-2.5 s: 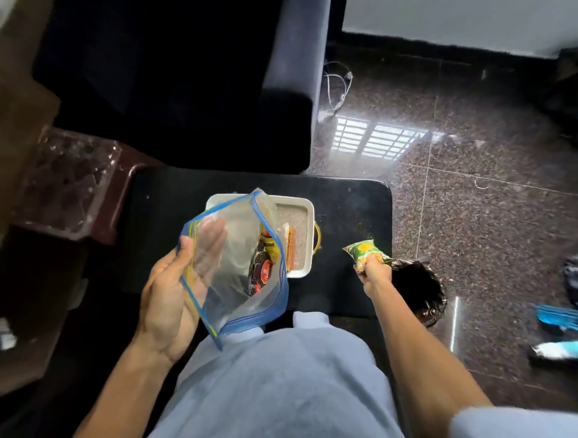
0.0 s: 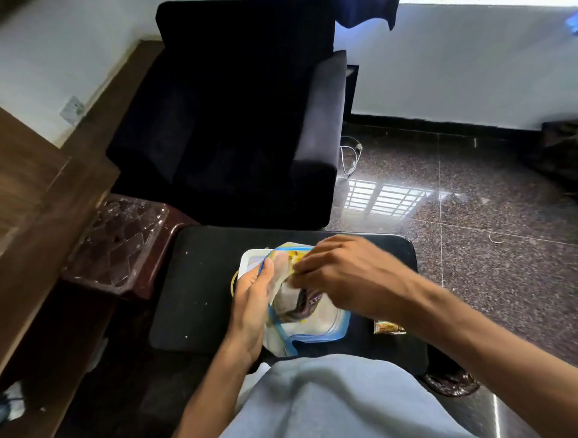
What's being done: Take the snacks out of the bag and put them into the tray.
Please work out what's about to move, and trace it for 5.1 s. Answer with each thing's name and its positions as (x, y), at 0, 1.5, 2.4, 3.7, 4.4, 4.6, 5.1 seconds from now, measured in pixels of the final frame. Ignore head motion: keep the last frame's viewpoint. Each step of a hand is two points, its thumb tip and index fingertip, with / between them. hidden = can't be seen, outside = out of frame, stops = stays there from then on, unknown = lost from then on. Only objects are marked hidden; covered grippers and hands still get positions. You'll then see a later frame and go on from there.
clear zip bag with blue seal: (307, 312) (323, 303) (250, 320) (281, 323) (319, 351) (319, 343) (318, 315)
maroon Mixture snack packet: (304, 303) (377, 290) stops
yellow Zoff soya chunks packet: (296, 259) (317, 291) (272, 308) (391, 298) (371, 320) (373, 319) (384, 320)
left hand: (272, 259)/(291, 258) (278, 280)/(289, 271) (247, 268)/(262, 273) (269, 292)/(285, 287) (280, 337)/(296, 321) (282, 320)/(296, 309) (323, 286)/(349, 296)
right hand: (326, 302)/(302, 304) (394, 282)/(387, 282) (282, 301)/(273, 279) (400, 292)/(405, 289) (381, 312)/(383, 313) (392, 310)/(393, 308) (305, 339)/(322, 271)

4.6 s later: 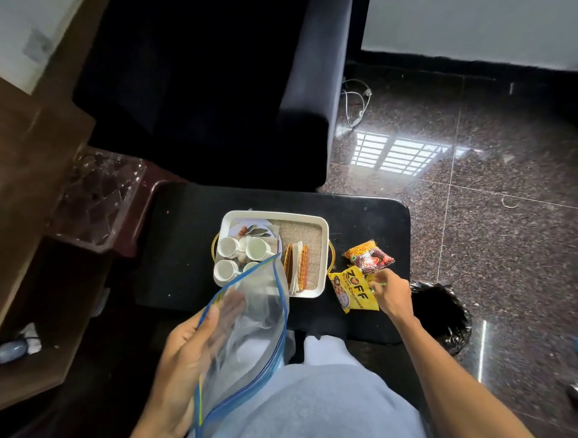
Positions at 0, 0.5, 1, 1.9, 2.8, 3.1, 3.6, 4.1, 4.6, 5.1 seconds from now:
clear zip bag with blue seal: (244, 341) (262, 302) (273, 289) (360, 312) (467, 333) (451, 318) (433, 312) (429, 311) stops
yellow Zoff soya chunks packet: (353, 289) (364, 291) (364, 291) (364, 291) (364, 291) (364, 291) (364, 291) (364, 291) (349, 291) (328, 293)
left hand: (219, 306)/(241, 291) (258, 274)/(288, 287) (210, 303)/(213, 261) (360, 302)/(348, 292) (453, 342)/(456, 335) (454, 320)/(441, 308) (442, 322)/(441, 318) (362, 296)/(370, 292) (325, 283)/(332, 279) (315, 291)/(315, 278)
right hand: (372, 283)/(374, 280) (244, 327)/(271, 251) (310, 275)/(311, 268) (389, 357)/(400, 300) (475, 343)/(486, 353) (448, 327)/(455, 328) (443, 326)/(448, 321) (389, 291)/(390, 288) (355, 296)/(354, 293) (339, 289)/(338, 285)

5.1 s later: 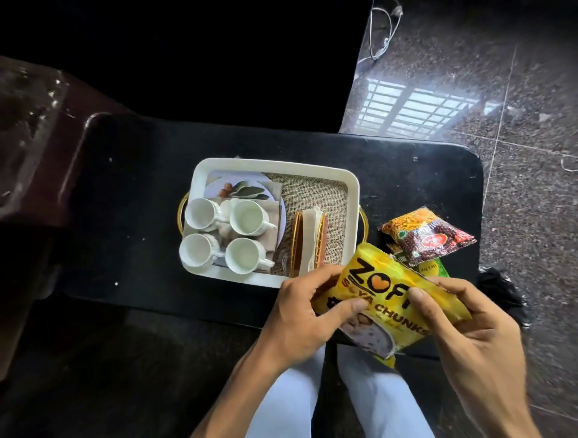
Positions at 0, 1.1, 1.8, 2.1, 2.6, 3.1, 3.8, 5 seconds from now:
maroon Mixture snack packet: (426, 236) (426, 236) (426, 236) (426, 236) (436, 238) (428, 224) (362, 178) (286, 169)
yellow Zoff soya chunks packet: (384, 303) (212, 150) (219, 161) stops
left hand: (360, 298)/(357, 273) (191, 153)/(186, 149) (189, 160)/(189, 154) (206, 150)/(207, 135) (415, 222)/(428, 213) (414, 217)/(426, 206) (356, 187)/(363, 158) (263, 167)/(266, 161)
right hand: (417, 301)/(416, 293) (226, 150)/(234, 149) (237, 157)/(250, 155) (298, 168)/(307, 163) (444, 253)/(478, 255) (444, 227)/(453, 218) (394, 155)/(396, 143) (283, 161)/(297, 156)

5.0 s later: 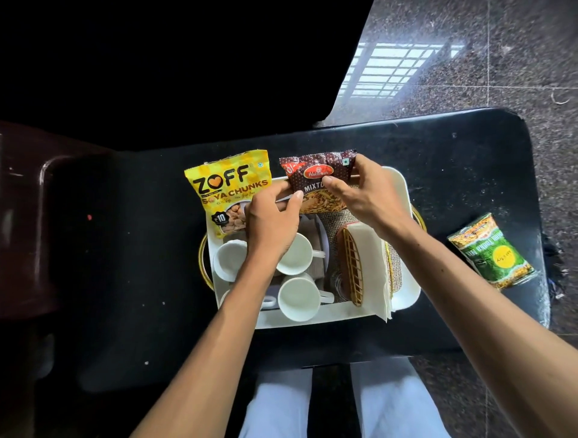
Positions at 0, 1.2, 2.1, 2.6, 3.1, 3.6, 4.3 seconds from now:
green snack packet: (493, 253) (493, 253) (520, 251) (535, 200) (411, 152) (399, 170) (387, 182)
left hand: (299, 190)/(297, 179) (516, 264)/(504, 235) (502, 239)/(472, 215) (488, 213)/(456, 158) (397, 175)/(376, 146) (369, 179)/(363, 165) (367, 181)/(364, 207)
right hand: (322, 177)/(332, 165) (518, 280)/(540, 253) (539, 257)/(548, 243) (558, 188)/(574, 140) (427, 156)/(447, 102) (403, 171)/(420, 144) (390, 182)/(403, 163)

